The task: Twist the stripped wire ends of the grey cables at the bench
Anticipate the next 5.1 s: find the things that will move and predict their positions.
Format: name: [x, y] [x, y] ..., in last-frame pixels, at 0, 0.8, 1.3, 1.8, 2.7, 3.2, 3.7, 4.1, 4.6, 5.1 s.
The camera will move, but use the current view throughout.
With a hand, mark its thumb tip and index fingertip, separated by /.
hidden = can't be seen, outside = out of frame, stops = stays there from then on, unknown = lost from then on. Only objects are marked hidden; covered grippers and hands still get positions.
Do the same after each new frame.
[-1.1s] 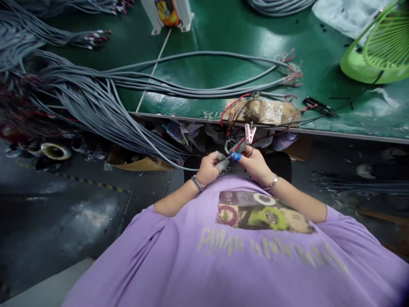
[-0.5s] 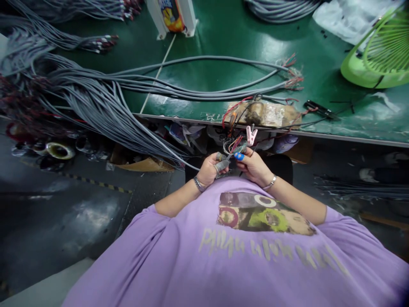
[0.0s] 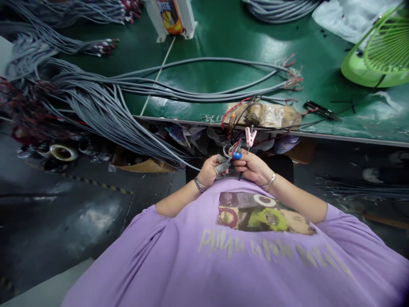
grey cable with stripped wire ends: [192, 167] [191, 167] [191, 167] [190, 168] [190, 166] [191, 166] [189, 167] [191, 168] [189, 170] [184, 157]
left hand: [230, 164]/[224, 166] [226, 159]/[221, 163] [227, 159]/[221, 162] [224, 158]/[220, 161] [223, 156]/[219, 159] [224, 157]/[220, 160] [221, 154]/[217, 158] [228, 161]/[224, 161] [218, 149]/[215, 153] [206, 150]/[206, 162]
right hand: [232, 157]/[234, 153] [229, 154]/[232, 153] [231, 155]/[230, 153] [236, 153]/[243, 156] [239, 149]/[244, 156] [229, 157]/[229, 158] [231, 172]/[230, 168] [230, 158]/[233, 154] [229, 174]/[232, 178] [228, 175]/[223, 171]

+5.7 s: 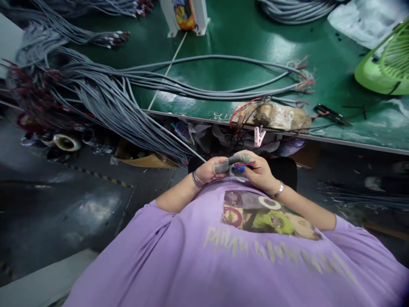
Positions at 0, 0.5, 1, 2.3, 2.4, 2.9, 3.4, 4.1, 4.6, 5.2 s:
grey cable with stripped wire ends: [199, 157] [202, 152] [201, 151] [200, 146] [200, 146] [203, 148] [203, 147] [200, 152] [203, 149] [204, 150]
left hand: [231, 167]/[230, 169] [236, 184]/[234, 177] [237, 171]/[234, 170] [249, 151]/[244, 150] [251, 149]/[246, 148] [254, 152]/[248, 153] [251, 160]/[244, 161] [245, 164]/[242, 162] [247, 158]/[246, 156] [245, 166]/[244, 166]
right hand: [236, 168]/[231, 163] [249, 156]/[255, 162] [250, 171]/[255, 176] [265, 131]/[258, 143] [266, 131]/[260, 141] [264, 119]/[255, 136] [270, 123]/[255, 141] stops

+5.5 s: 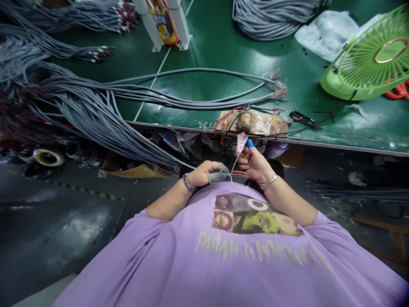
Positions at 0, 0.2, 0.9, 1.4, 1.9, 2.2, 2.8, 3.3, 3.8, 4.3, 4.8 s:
grey cable with stripped wire ends: [188, 165] [179, 172] [178, 170] [185, 154] [192, 152] [194, 155] [188, 162] [187, 164] [190, 164] [191, 166] [183, 171]
left hand: [226, 177]/[226, 178] [216, 168]/[215, 172] [224, 181]/[222, 187] [228, 164]/[227, 163] [234, 158]/[232, 160] [235, 160]/[234, 160] [227, 173]/[225, 175] [226, 180]/[226, 178] [231, 172]/[228, 171] [232, 173]/[231, 173] [218, 174]/[218, 173]
right hand: [245, 139]/[241, 152] [242, 165]/[232, 157] [233, 179]/[231, 178] [248, 144]/[246, 155] [242, 133]/[240, 146] [244, 126]/[240, 143] [251, 133]/[240, 149] [247, 129]/[239, 145] [245, 127]/[239, 141] [244, 128]/[240, 141] [246, 137]/[243, 148]

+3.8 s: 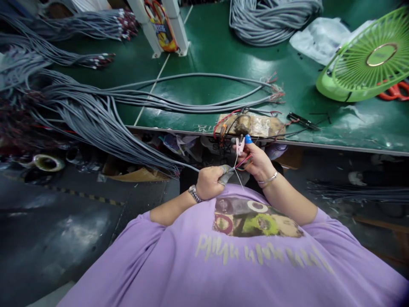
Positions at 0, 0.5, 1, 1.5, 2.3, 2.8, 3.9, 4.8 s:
grey cable with stripped wire ends: [190, 167] [192, 169] [184, 174] [173, 177] [178, 176] [174, 134] hidden hidden
grey cable with stripped wire ends: hidden hidden hidden hidden hidden hidden [218, 106] [213, 171]
left hand: [231, 174]/[229, 173] [233, 175]/[231, 175] [219, 177]/[218, 176] [202, 166]/[204, 167] [208, 164]/[208, 168] [202, 133]/[203, 126] [212, 113]/[213, 106] [211, 176]/[210, 174]
right hand: [244, 129]/[238, 143] [243, 130]/[239, 143] [245, 139]/[242, 150] [236, 154]/[242, 157] [236, 153]/[240, 155] [238, 153]/[241, 154] [235, 157]/[240, 157] [232, 162]/[236, 168]

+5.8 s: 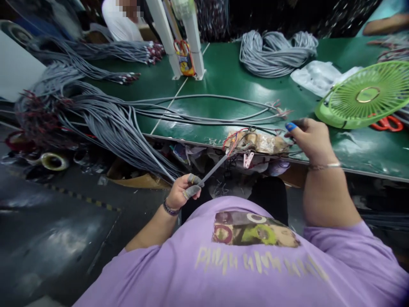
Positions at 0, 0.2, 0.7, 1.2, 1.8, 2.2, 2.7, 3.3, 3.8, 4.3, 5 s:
grey cable with stripped wire ends: [204, 179] [209, 184] [215, 182] [190, 192] [193, 180] [193, 177] [193, 176] [194, 174] [193, 186] [191, 186] [184, 177]
left hand: [200, 187]/[200, 186] [208, 190]/[206, 189] [228, 181]/[224, 187] [224, 188]/[218, 190] [232, 181]/[229, 175] [228, 173]/[223, 173] [219, 163]/[217, 173] [227, 180]/[224, 176] [227, 175]/[225, 181] [222, 173]/[220, 178] [208, 165]/[206, 169]
right hand: [284, 137]/[284, 137] [246, 185]/[243, 181] [226, 180]/[227, 179] [231, 176]/[232, 175] [231, 179]/[234, 178] [232, 175]/[235, 176] [236, 172]/[239, 174] [235, 170]/[237, 172] [237, 173]/[239, 173] [237, 167]/[241, 175] [225, 196]/[227, 200]

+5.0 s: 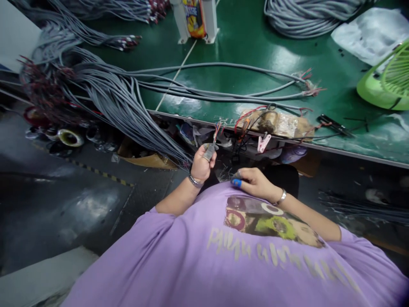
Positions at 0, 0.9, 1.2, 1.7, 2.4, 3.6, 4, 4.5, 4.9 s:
grey cable with stripped wire ends: [190, 159] [197, 157] [197, 157] [201, 155] [201, 158] [205, 158] [202, 168] [196, 165] [198, 161]
left hand: [217, 147]/[214, 151] [221, 167]/[222, 172] [233, 176]/[232, 174] [238, 169]/[237, 168] [236, 174]/[242, 148] [250, 168]/[242, 165] [243, 186]/[234, 178] [230, 168]/[225, 168] [227, 165]/[227, 166]
right hand: [234, 181]/[235, 185] [223, 158]/[228, 161] [232, 155]/[240, 160] [247, 161]/[251, 167] [243, 169]/[244, 167] [276, 148]/[272, 160] [258, 158]/[257, 171] [255, 164]/[261, 171] [248, 168]/[247, 160]

